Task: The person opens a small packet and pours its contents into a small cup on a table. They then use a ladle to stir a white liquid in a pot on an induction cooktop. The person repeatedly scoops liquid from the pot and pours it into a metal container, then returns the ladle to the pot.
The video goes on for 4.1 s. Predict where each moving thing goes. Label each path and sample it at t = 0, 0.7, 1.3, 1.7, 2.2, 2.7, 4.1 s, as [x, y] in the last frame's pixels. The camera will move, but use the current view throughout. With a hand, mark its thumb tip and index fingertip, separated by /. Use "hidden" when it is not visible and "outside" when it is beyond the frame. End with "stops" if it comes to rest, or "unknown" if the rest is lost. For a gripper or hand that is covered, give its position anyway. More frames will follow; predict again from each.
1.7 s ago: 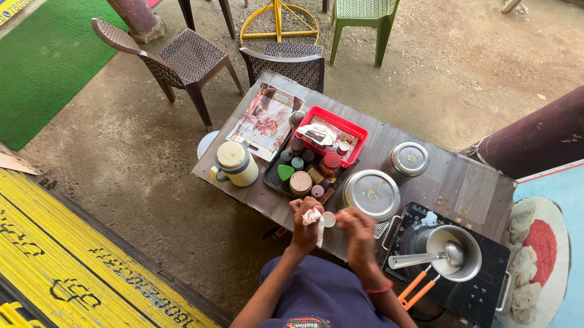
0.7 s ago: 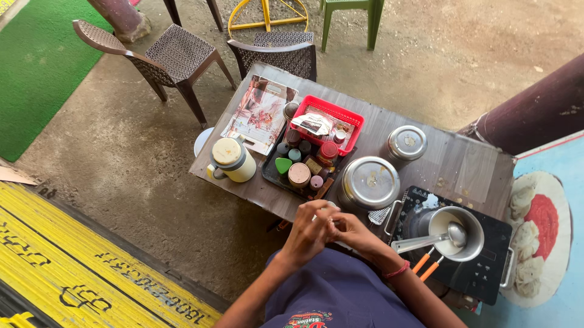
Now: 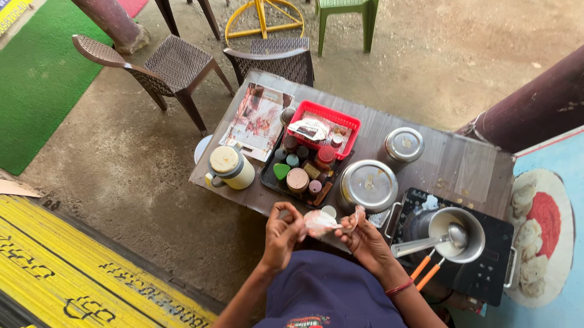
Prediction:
small white plastic packet: [323, 223] [323, 219] [338, 236] [339, 239] [324, 212] [342, 224] [370, 208]
left hand: [303, 219]/[296, 211] [326, 227]/[315, 195] [330, 221]/[321, 199] [332, 218]/[328, 207] [312, 204]/[309, 202] [344, 247]/[342, 245] [369, 227]/[374, 219]
right hand: [358, 216]/[352, 223] [328, 231]/[336, 214] [348, 231]/[348, 237] [356, 237]/[346, 240] [358, 227]/[336, 209] [338, 249]/[330, 235] [384, 222]/[396, 214]

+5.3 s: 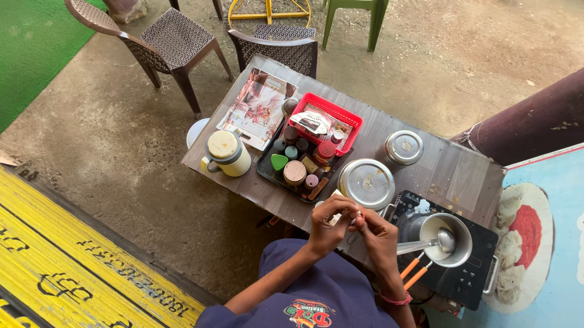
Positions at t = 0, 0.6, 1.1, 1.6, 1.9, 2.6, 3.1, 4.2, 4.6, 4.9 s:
small white plastic packet: [341, 215] [348, 214] [345, 222] [342, 233] [326, 237] [327, 183] stops
steel ladle: [421, 245] [421, 245] [421, 245] [421, 245] [421, 245] [421, 245] [421, 245] [475, 256] [464, 269] [476, 268]
steel saucepan with orange handle: [445, 241] [445, 241] [445, 241] [445, 241] [445, 241] [445, 241] [445, 241] [469, 239] [472, 242] [472, 249]
left hand: [357, 213]/[356, 208] [361, 226]/[366, 211] [348, 220]/[350, 213] [346, 233]/[351, 215] [334, 231]/[332, 217] [330, 171]/[326, 163] [319, 173]/[318, 167] [400, 260]/[389, 265] [397, 250]/[386, 256] [394, 252]/[382, 258]
right hand: [356, 220]/[354, 208] [353, 228]/[358, 222] [357, 226]/[359, 220] [352, 226]/[359, 215] [352, 232]/[352, 228] [388, 252]/[378, 246] [404, 271]/[402, 264] [451, 271]/[457, 265] [446, 298]/[446, 285] [446, 287]/[452, 277]

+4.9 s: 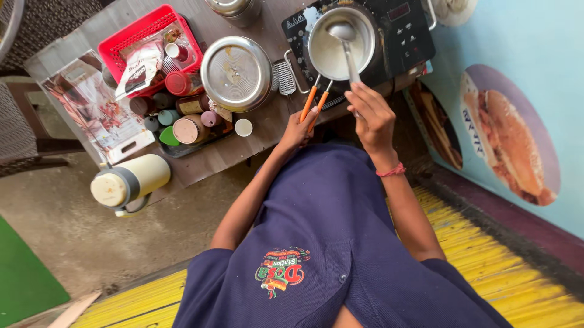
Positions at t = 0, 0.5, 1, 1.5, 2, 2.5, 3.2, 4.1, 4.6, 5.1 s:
steel ladle: [351, 64] [360, 97] [324, 98] [339, 93] stops
steel saucepan with orange handle: [341, 44] [342, 63] [334, 62] [331, 53] [337, 42] [332, 47] [334, 48] [343, 55] [354, 72] [354, 72]
left hand: [314, 107]/[313, 120] [311, 117]/[307, 130] [314, 120]/[309, 128] [333, 119]/[324, 123] [342, 118]/[340, 122] [344, 123]/[326, 115] [331, 126]/[314, 110] [314, 132]/[301, 119] [451, 278]/[499, 300] unknown
right hand: [354, 103]/[348, 91] [370, 131]/[365, 121] [324, 141]/[313, 131] [366, 117]/[356, 108] [371, 101]/[349, 111] [382, 94]/[368, 88] [346, 129]/[340, 107] [359, 115]/[351, 102] [348, 97]/[342, 80] [344, 102]/[337, 86]

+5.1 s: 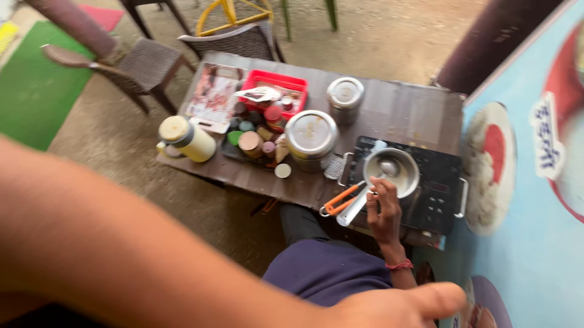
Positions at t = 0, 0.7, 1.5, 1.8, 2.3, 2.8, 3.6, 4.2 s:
right hand: [367, 193]/[369, 179] [354, 202]/[350, 194] [341, 208]/[334, 205] [342, 212]/[335, 209] [343, 213]/[336, 211] [342, 214]/[335, 213] [349, 214]/[345, 207] [347, 214]/[342, 209]

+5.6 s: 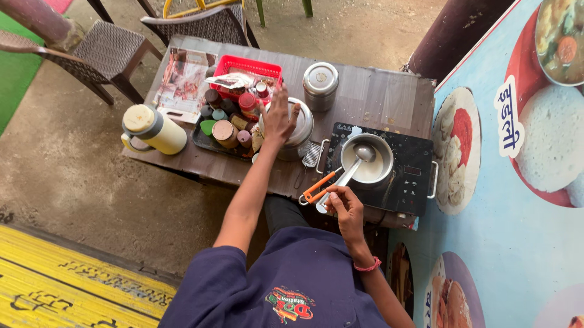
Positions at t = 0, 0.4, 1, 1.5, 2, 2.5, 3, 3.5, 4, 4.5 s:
left hand: [299, 103]/[284, 84] [298, 102]/[286, 85] [292, 101]/[286, 95] [290, 99]/[286, 93] [344, 194]/[315, 194] outside outside [388, 320]/outside [331, 109]/[327, 94] [300, 105]/[288, 87]
right hand: [333, 195]/[327, 192] [333, 195]/[328, 192] [333, 195]/[327, 194] [333, 194]/[327, 193] [338, 192]/[332, 191] [340, 190]/[336, 187] [341, 192]/[337, 189] [346, 190]/[342, 188] [347, 191]/[346, 181] [331, 209]/[336, 176]

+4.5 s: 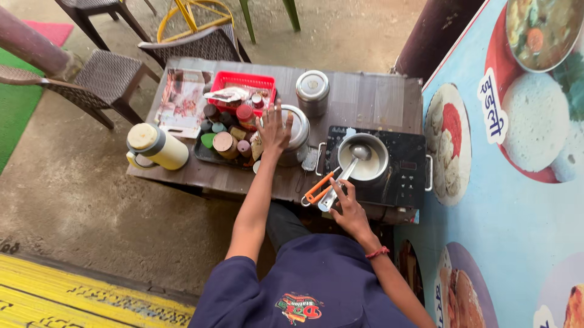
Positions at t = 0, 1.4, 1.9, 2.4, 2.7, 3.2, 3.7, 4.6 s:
steel ladle: [344, 178] [378, 180] [385, 183] [394, 183] [384, 182] [382, 179] [388, 181] [393, 175]
right hand: [329, 212]/[330, 179] [392, 189]/[383, 186] [414, 201]/[401, 198] [414, 209]/[403, 203] [389, 198]/[384, 193] [387, 194]/[384, 189] [419, 196]/[411, 193] [413, 198]/[406, 194]

